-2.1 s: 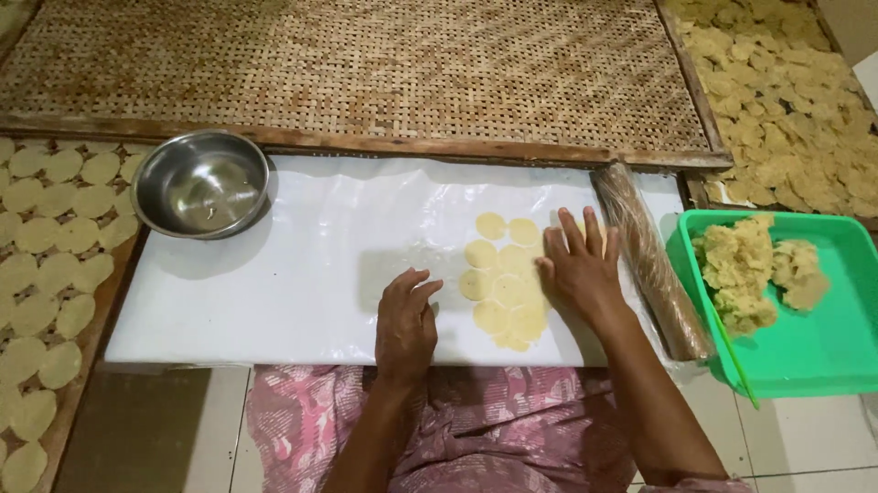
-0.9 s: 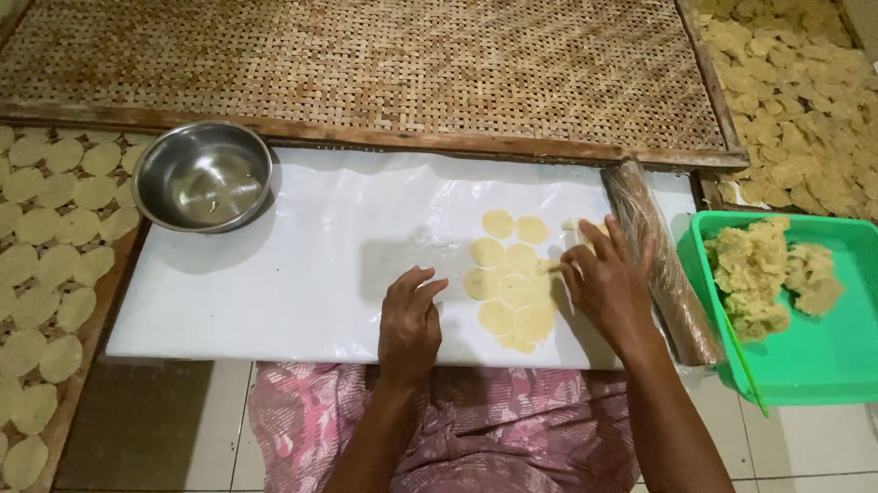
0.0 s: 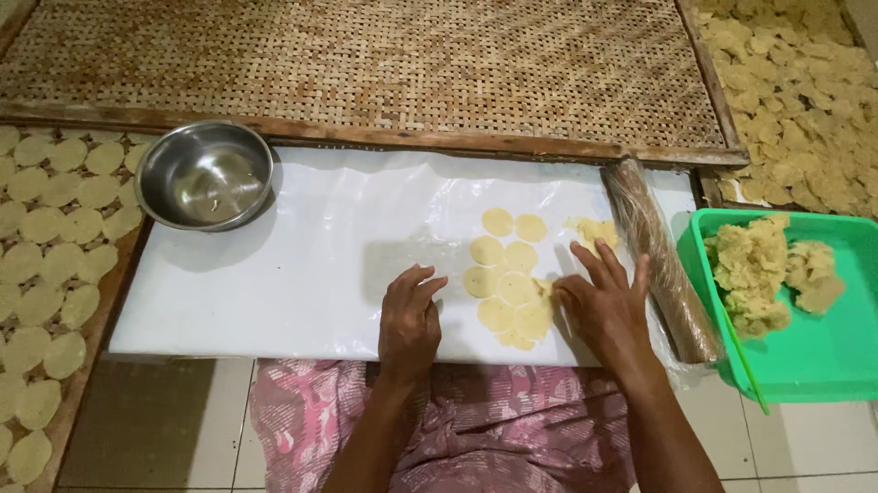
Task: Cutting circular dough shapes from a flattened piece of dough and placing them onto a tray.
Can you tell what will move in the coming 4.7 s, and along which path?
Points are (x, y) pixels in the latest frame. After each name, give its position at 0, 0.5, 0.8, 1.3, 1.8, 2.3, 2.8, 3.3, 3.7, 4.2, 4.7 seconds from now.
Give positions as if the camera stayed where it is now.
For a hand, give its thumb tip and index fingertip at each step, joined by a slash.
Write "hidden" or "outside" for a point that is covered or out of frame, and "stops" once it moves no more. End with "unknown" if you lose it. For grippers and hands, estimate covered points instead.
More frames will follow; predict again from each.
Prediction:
strip of yellow dough trimming: (545, 289) (543, 290) (546, 300) (552, 306) (554, 307) (550, 313) (547, 310) (551, 309) (556, 317) (559, 328) (593, 251)
right hand: (560, 296)/(562, 290) (560, 300)/(543, 276) (578, 325)/(556, 300) (570, 317)/(556, 286) (569, 315)/(560, 285) (563, 320)/(552, 307) (563, 318)/(540, 289) (567, 315)/(553, 295) (565, 319)/(578, 314) (572, 342)/(564, 314) (595, 269)/(601, 239)

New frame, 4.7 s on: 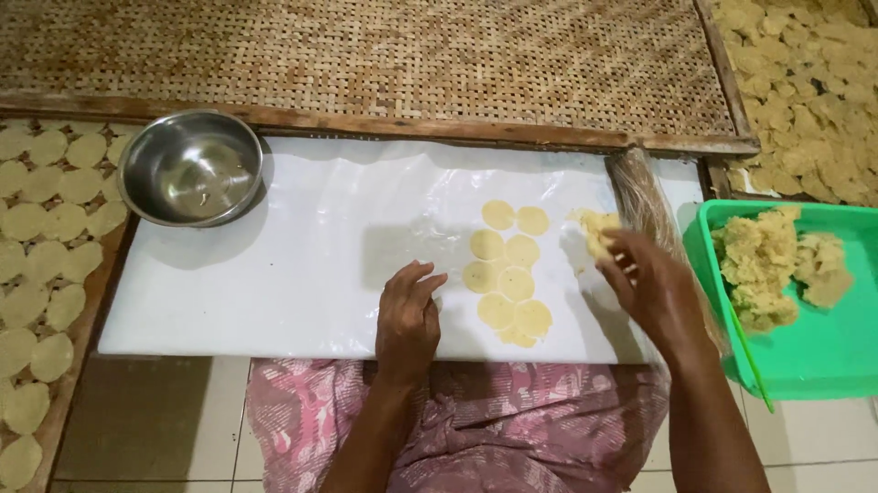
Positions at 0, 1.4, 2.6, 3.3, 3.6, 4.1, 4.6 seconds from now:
small yellow dough scrap: (538, 237) (547, 248) (556, 264) (574, 253) (599, 242) hidden hidden
right hand: (600, 264)/(607, 233) (562, 266)/(555, 247) (563, 269)/(573, 261) (589, 261)/(585, 253) (609, 253)/(613, 254) (565, 291)/(533, 271) (565, 283)/(551, 271)

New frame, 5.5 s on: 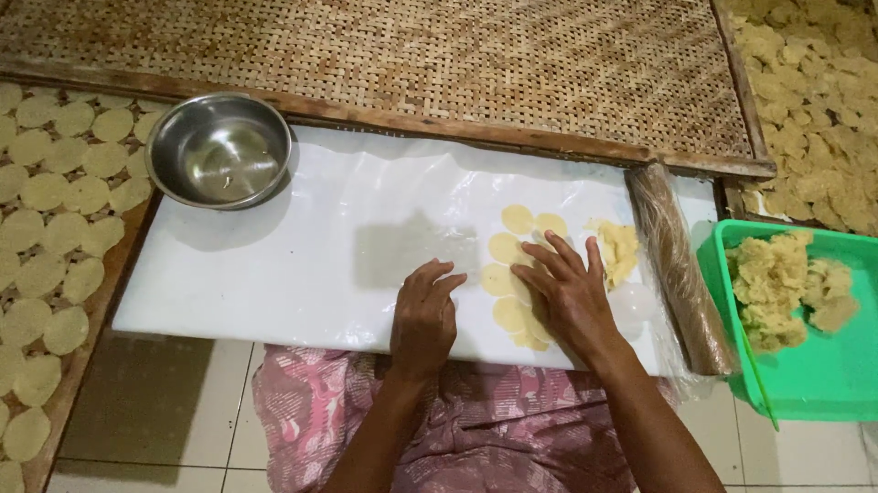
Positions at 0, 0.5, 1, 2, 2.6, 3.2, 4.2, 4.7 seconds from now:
diamond-shaped dough scrap: hidden hidden hidden (528, 311) (528, 303) (547, 286) (576, 287) (591, 287)
right hand: (533, 289)/(517, 270) (536, 293)/(511, 264) (541, 282)/(530, 265) (612, 286)/(618, 276) (547, 317)/(533, 295) (573, 295)/(553, 284) (582, 329)/(562, 319) (531, 362)/(517, 339)

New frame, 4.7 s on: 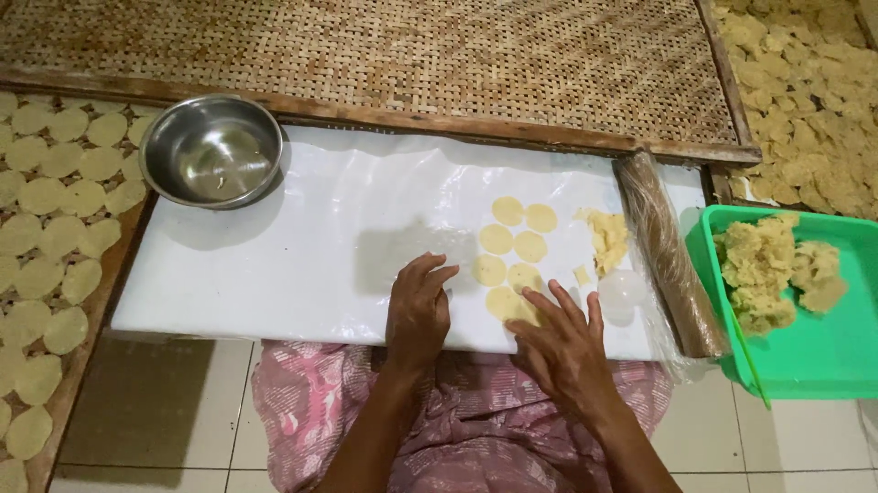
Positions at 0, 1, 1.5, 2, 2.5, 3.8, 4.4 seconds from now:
ragged dough edge piece: (519, 326) (527, 330) (536, 331) (565, 323) (565, 320) (593, 302) (593, 273)
right hand: (525, 349)/(511, 327) (538, 350)/(538, 323) (539, 358)/(533, 332) (583, 337)/(580, 318) (566, 343)/(575, 311) (609, 318)/(611, 303) (619, 276)/(616, 261)

